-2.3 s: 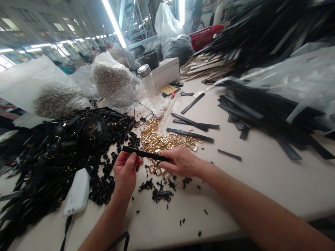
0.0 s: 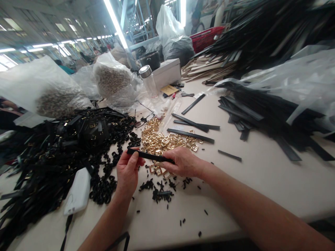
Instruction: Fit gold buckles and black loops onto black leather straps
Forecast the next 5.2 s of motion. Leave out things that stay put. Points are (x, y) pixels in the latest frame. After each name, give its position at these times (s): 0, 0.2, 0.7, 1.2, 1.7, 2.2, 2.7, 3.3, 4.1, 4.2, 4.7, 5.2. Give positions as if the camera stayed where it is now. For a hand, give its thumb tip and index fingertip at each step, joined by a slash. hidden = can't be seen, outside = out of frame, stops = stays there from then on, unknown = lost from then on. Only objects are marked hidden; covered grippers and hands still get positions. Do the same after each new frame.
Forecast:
black leather strap: (151, 156) (151, 157) (151, 156) (152, 147) (152, 149) (154, 154) (150, 154) (141, 163) stops
left hand: (137, 153)/(137, 149) (137, 153)/(137, 149) (138, 153)/(138, 150) (165, 171)/(164, 169) (162, 167)/(164, 167) (156, 163)/(157, 162) (154, 162)/(154, 167) (159, 166)/(157, 160) (156, 164)/(154, 159) (156, 164)/(154, 159) (153, 162)/(153, 159) (153, 162)/(152, 160)
right hand: (161, 164)/(169, 167) (161, 164)/(169, 166) (160, 163)/(168, 168) (160, 151)/(168, 162) (158, 155)/(167, 163) (156, 165)/(165, 164) (159, 159)/(167, 166) (158, 161)/(159, 173) (158, 162)/(162, 171) (158, 162)/(161, 170) (158, 162)/(163, 170) (158, 163)/(164, 171)

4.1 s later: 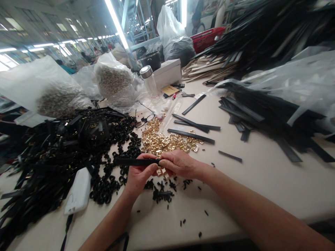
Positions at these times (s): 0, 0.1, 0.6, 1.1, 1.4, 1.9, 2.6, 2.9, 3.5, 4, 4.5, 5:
right hand: (159, 163)/(162, 171) (158, 163)/(162, 170) (159, 163)/(164, 170) (159, 164)/(165, 172) (160, 162)/(165, 169) (160, 162)/(166, 167) (160, 163)/(159, 164) (160, 162)/(160, 163) (161, 163)/(160, 161) (161, 163)/(161, 162) (162, 163)/(163, 162) (161, 162)/(160, 163)

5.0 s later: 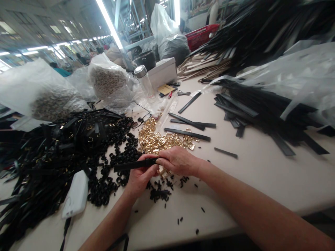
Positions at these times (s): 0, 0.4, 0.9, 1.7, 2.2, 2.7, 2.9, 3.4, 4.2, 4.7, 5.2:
black leather strap: (139, 164) (137, 162) (135, 165) (139, 153) (146, 141) (145, 146) (146, 148) (145, 150) (148, 153) (150, 155) (150, 156)
small black loop: hidden hidden hidden hidden hidden hidden (131, 169) (145, 156) (150, 158) (152, 161) (153, 162)
left hand: (158, 165)/(156, 159) (156, 165)/(154, 157) (157, 167)/(155, 160) (147, 160)/(146, 159) (130, 158)/(130, 159) (132, 169)/(135, 170) (133, 168)/(134, 169) (144, 158)/(144, 162) (147, 157)/(146, 157) (149, 159)/(150, 160) (151, 160)/(151, 160)
right hand: (156, 161)/(157, 162) (155, 160)/(152, 162) (154, 161)/(151, 167) (159, 157)/(164, 163) (162, 149)/(167, 157) (159, 152)/(166, 159) (158, 154)/(164, 161) (156, 157)/(164, 162) (155, 160)/(161, 165) (156, 162)/(163, 165) (156, 164)/(163, 166)

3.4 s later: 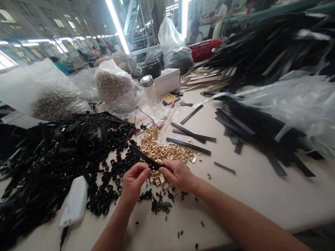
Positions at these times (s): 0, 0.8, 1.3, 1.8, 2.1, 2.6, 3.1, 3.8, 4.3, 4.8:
black leather strap: (149, 161) (152, 164) (153, 166) (153, 167) (154, 165) (155, 165) (154, 163) (152, 163) (152, 162) (142, 170)
small black loop: (149, 168) (154, 170) (155, 172) (156, 173) (157, 171) (158, 170) (159, 169) (158, 169) hidden hidden
left hand: (149, 170)/(148, 173) (151, 169)/(150, 167) (152, 170)/(153, 171) (154, 172)/(154, 171) (154, 171)/(153, 169) (156, 173)/(154, 171) (156, 171)/(155, 169) (155, 172)/(156, 170) (158, 175)/(159, 171) (156, 176)/(155, 168)
right hand: (160, 170)/(167, 175) (158, 172)/(164, 176) (159, 174)/(165, 177) (159, 175)/(165, 178) (160, 173)/(166, 177) (158, 173)/(164, 175) (159, 171)/(164, 176) (158, 171)/(163, 177) (158, 174)/(164, 176) (159, 172)/(161, 181)

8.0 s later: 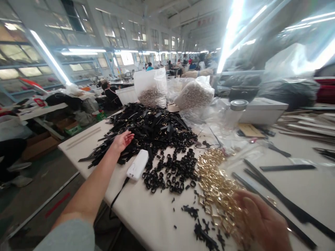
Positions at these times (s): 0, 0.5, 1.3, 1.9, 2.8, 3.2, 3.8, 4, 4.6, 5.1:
black leather strap: (264, 202) (264, 202) (212, 198) (213, 200) (240, 185) (204, 192) (209, 201) (209, 198) (209, 202) (208, 206)
left hand: (126, 131)/(127, 131) (201, 179)/(202, 177) (212, 192)/(209, 188) (206, 186)/(207, 183) (220, 217)/(223, 220) (207, 186)/(204, 188) (208, 188)/(204, 197) (207, 189)/(205, 196) (211, 196)/(211, 193) (213, 202)/(213, 205)

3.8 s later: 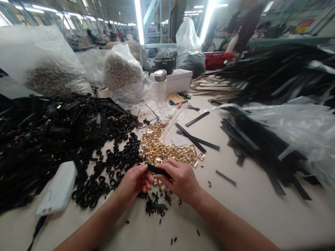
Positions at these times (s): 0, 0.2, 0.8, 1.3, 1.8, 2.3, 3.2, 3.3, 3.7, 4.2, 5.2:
black leather strap: (160, 172) (159, 169) (160, 173) (159, 177) (161, 168) (150, 181) outside outside outside outside outside
left hand: (149, 165)/(149, 174) (149, 166)/(150, 173) (153, 171)/(154, 167) (155, 175)/(156, 177) (151, 184)/(147, 194) (144, 180)/(144, 189) outside outside outside outside (89, 208)/(92, 204)
right hand: (158, 174)/(158, 169) (158, 173)/(158, 167) (159, 173)/(160, 177) (158, 177)/(160, 179) (162, 169)/(164, 169) (156, 188)/(163, 198) outside outside outside outside outside

